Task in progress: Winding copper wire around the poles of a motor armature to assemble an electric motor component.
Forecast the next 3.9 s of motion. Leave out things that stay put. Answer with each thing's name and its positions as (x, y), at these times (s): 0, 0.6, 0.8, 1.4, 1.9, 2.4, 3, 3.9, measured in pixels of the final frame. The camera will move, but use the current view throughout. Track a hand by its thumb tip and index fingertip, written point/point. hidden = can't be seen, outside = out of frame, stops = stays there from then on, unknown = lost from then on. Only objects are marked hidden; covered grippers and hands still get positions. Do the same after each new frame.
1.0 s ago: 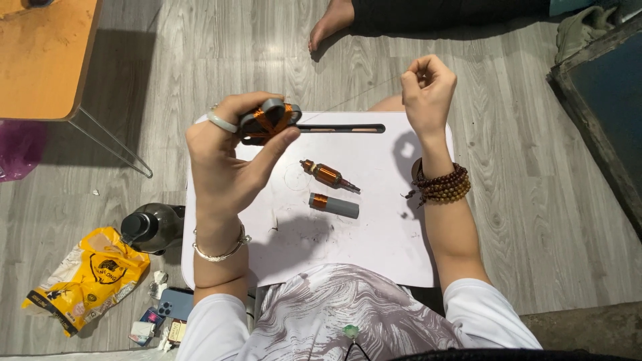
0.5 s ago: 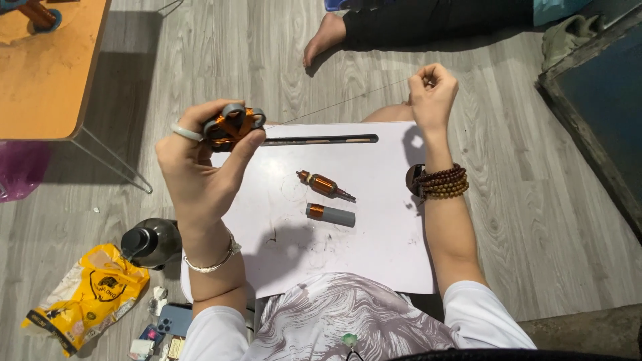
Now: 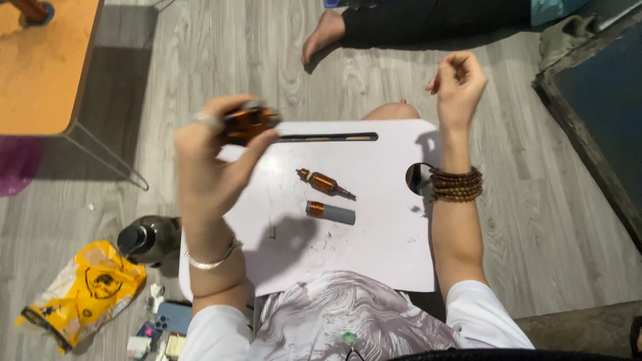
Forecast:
grey multi-pole armature with copper windings: (248, 121) (299, 125) (303, 126) (276, 127) (318, 130) (325, 125) (324, 132) (250, 126)
thin copper wire strand: (356, 99) (335, 131) (341, 134) (350, 134) hidden hidden (353, 135) (338, 117)
left hand: (279, 138)/(255, 99) (326, 132)/(315, 101) (326, 138)/(328, 110) (303, 150)/(286, 113) (340, 147)/(325, 121) (346, 137)/(330, 111) (339, 153)/(329, 122) (268, 144)/(246, 106)
right hand: (442, 62)/(442, 62) (349, 137)/(345, 133) (354, 136)/(352, 135) (390, 126)/(390, 123) (339, 151)/(341, 127) (345, 145)/(346, 138) (356, 149)/(360, 146) (379, 99)/(380, 99)

